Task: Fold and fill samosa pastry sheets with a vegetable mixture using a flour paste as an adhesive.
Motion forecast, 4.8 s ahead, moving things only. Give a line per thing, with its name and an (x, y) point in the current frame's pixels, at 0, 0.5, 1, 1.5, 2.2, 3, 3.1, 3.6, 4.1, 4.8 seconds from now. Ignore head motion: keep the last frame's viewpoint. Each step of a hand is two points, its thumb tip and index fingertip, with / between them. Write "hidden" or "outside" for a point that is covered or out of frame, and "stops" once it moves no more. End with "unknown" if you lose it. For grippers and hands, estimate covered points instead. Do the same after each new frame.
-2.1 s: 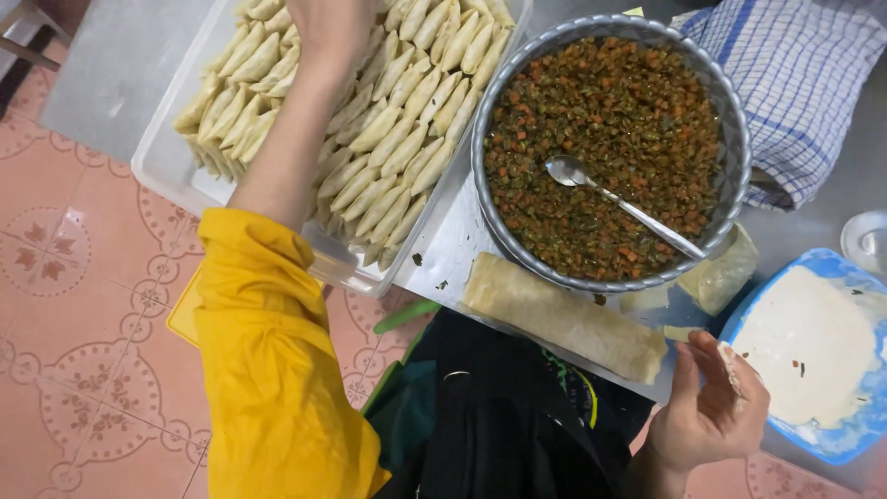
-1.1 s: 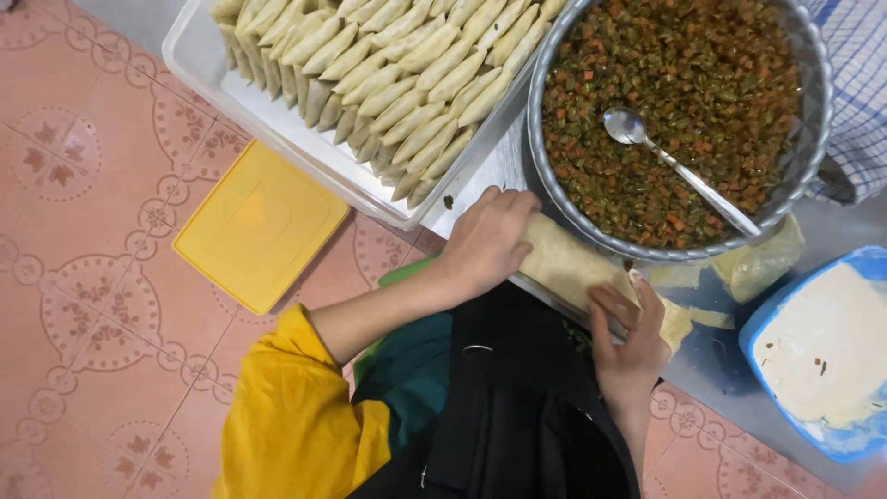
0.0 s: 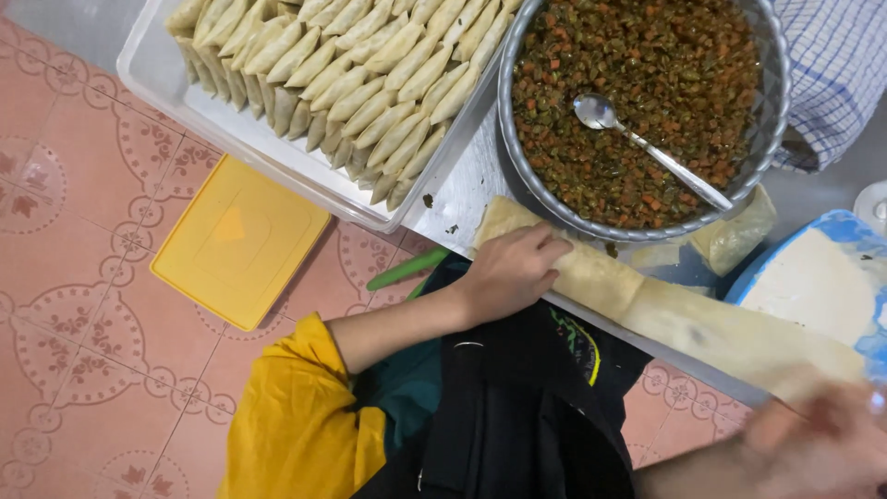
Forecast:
thin samosa pastry sheet: (741, 340) (778, 369) (740, 346) (666, 356) (685, 365) (595, 293) (595, 288) (610, 286) (628, 295) (667, 331)
small strip of pastry: hidden hidden hidden hidden hidden hidden hidden (564, 324) outside hidden
left hand: (549, 270)/(561, 254) (390, 191)/(380, 192) (382, 211)/(375, 209) (647, 360)/(654, 338) (586, 356)/(585, 349) (535, 288)/(540, 255) (534, 289)/(543, 257) (558, 306)/(566, 298) (534, 268)/(543, 265) (592, 324)/(609, 323)
right hand: (806, 376)/(846, 377) (827, 454)/(851, 444) (797, 381)/(812, 389) (736, 369)/(810, 373) (841, 382)/outside (561, 315)/(609, 287) (561, 316)/(609, 291) (561, 331)/(621, 302) (763, 391)/(824, 368) (647, 362)/(706, 335)

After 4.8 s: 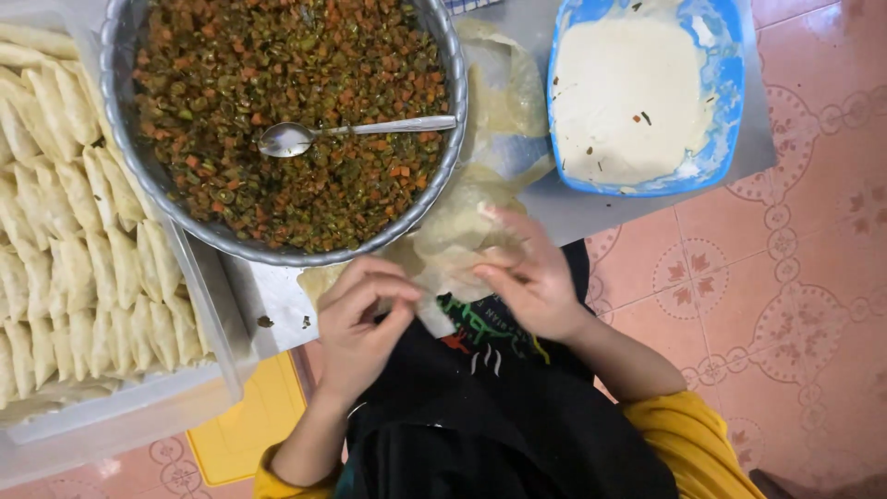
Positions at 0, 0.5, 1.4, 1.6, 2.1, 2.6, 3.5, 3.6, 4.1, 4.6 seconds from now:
metal spoon: (352, 130) (352, 130) (352, 130) (352, 130) (352, 130) (352, 130) (352, 130) (352, 130) (320, 145) (375, 110)
thin samosa pastry sheet: (457, 249) (552, 200) (484, 265) (484, 265) (480, 284) (477, 272) (434, 295) (415, 309) (169, 260) (188, 246)
left hand: (406, 298)/(411, 288) (472, 315)/(460, 235) (438, 294)/(459, 257) (450, 276)/(464, 250) (437, 260)/(432, 186) (423, 252)/(472, 233) (415, 316)/(440, 266) (384, 333)/(411, 277) (149, 322)/(130, 259) (172, 297)/(152, 241)
right hand: (484, 274)/(498, 215) (667, 193)/(721, 151) (545, 214)/(556, 174) (540, 220)/(559, 153) (500, 290)/(504, 222) (504, 255)/(538, 185) (468, 260)/(462, 172) (422, 201)/(402, 124) (346, 126)/(321, 125) (446, 122)/(421, 123)

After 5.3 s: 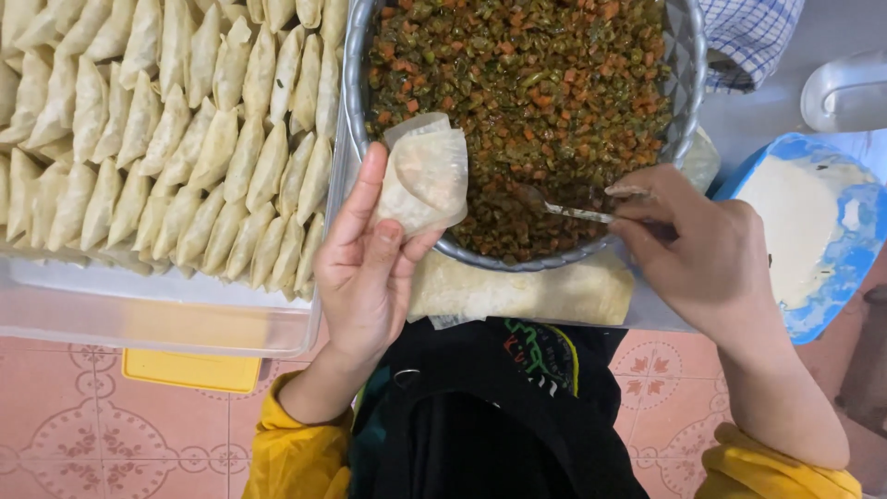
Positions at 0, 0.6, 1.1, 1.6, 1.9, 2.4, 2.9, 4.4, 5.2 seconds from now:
metal spoon: (582, 215) (585, 207) (656, 188) (593, 185) stops
thin samosa pastry sheet: (423, 176) (531, 204) (511, 203) (560, 256) (560, 277) (600, 248) (603, 287) (647, 291) (663, 327)
left hand: (396, 223)/(374, 158) (486, 236)/(486, 173) (456, 228)/(473, 166) (518, 301)/(524, 255) (535, 311)/(553, 248) (562, 255)/(563, 210) (596, 288)/(622, 209) (645, 311)/(674, 252) (664, 335)/(696, 301)
right hand: (623, 221)/(629, 187) (644, 252)/(661, 256) (683, 229)/(731, 219) (634, 345)/(709, 250) (582, 344)/(597, 290) (605, 326)/(674, 247) (630, 324)/(638, 286) (753, 308)/(738, 293) (700, 337)/(681, 257)

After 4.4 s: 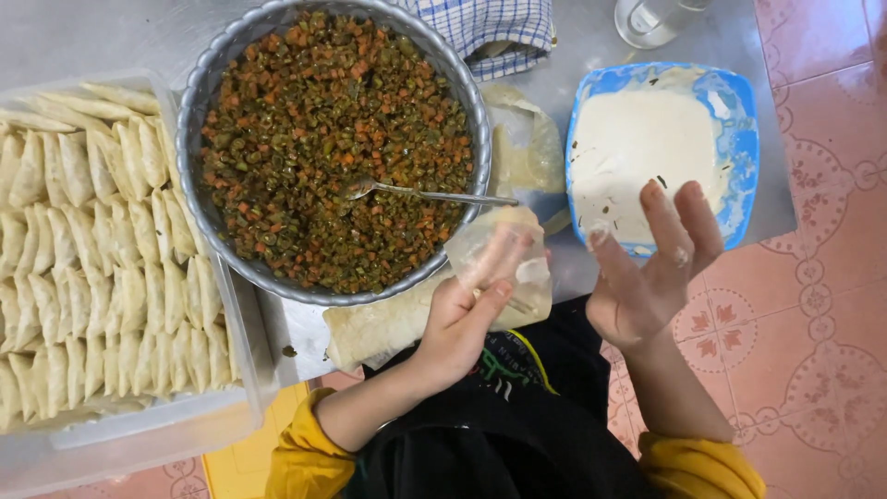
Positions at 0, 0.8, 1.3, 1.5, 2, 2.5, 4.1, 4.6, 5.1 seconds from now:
thin samosa pastry sheet: (502, 266) (529, 293) (513, 296) (518, 278) (501, 288) (517, 272) hidden hidden hidden
left hand: (505, 285)/(512, 224) (500, 302)/(542, 259) (496, 262)/(531, 266) (511, 290)/(485, 222) (512, 307)/(512, 263) (514, 286)/(510, 217) unknown
right hand: (603, 245)/(573, 238) (567, 289)/(550, 221) (547, 285)/(593, 221) (545, 281)/(598, 234) (580, 247)/(548, 233) (518, 306)/(549, 293) (516, 282)/(527, 255) (502, 285)/(508, 261) (497, 285)/(512, 254)

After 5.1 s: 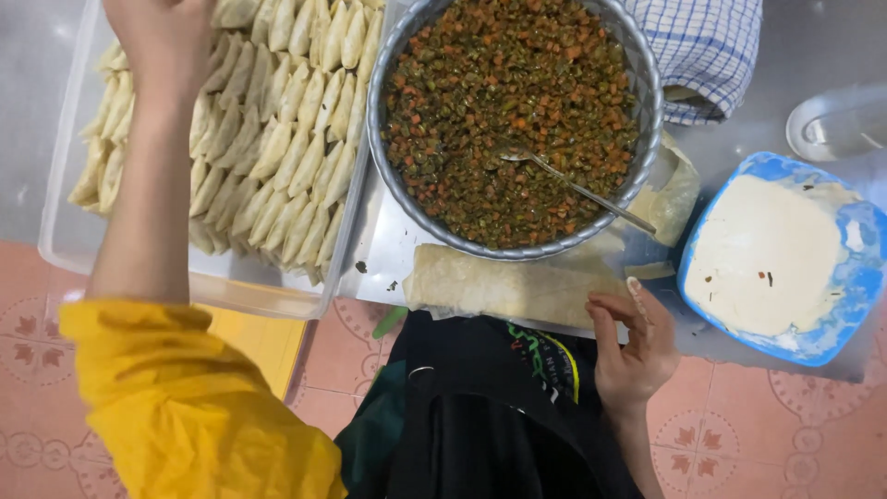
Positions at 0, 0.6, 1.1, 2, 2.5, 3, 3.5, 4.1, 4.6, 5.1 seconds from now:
thin samosa pastry sheet: (513, 288) (513, 281) (612, 323) (632, 344) (664, 328) (643, 338) (662, 353) (661, 357) (671, 357) (663, 286)
left hand: (220, 7)/(209, 12) (453, 294)/(445, 276) (539, 309)/(567, 312) (610, 345)/(630, 342) (614, 326)/(641, 306) (604, 312)/(645, 259) (608, 317)/(644, 258) (611, 320)/(652, 265) (638, 346)/(691, 299) (631, 255)/(674, 249)
right hand: (598, 307)/(631, 284) (573, 296)/(606, 278) (619, 334)/(697, 313) (676, 337)/(740, 293) (700, 348)/(739, 256) (635, 360)/(673, 332) (661, 356)/(744, 301) (664, 334)/(738, 299) (685, 328)/(762, 296) (724, 338)/(757, 264)

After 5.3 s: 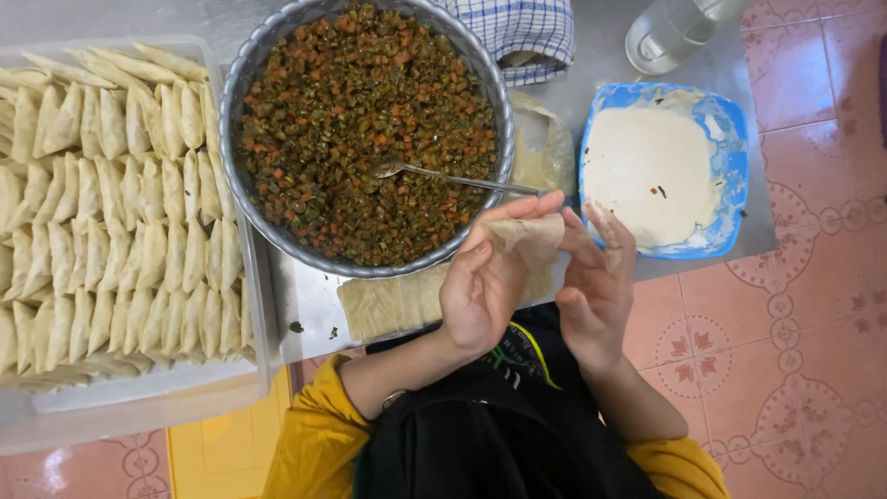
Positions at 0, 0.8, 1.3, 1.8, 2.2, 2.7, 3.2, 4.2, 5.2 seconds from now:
metal spoon: (453, 179) (453, 179) (453, 179) (418, 155) (435, 183) (413, 189) (453, 197) (496, 188) (425, 187)
thin samosa pastry sheet: (527, 243) (558, 294) (353, 211) (272, 211) (294, 210) (387, 197) (306, 203) (392, 215) (452, 240)
left hand: (486, 234)/(530, 203) (519, 306)/(555, 258) (340, 286)/(305, 218) (280, 269)/(217, 217) (304, 256)/(260, 201) (387, 242)/(351, 185) (319, 260)/(265, 206) (384, 263)/(357, 204) (436, 270)/(434, 217)
right hand: (563, 293)/(597, 209) (593, 269)/(637, 214) (618, 165)/(663, 123) (474, 163)/(465, 154) (486, 182)/(492, 149) (489, 211)/(487, 213) (484, 196)/(487, 153) (500, 202)/(508, 152) (468, 284)/(495, 189)

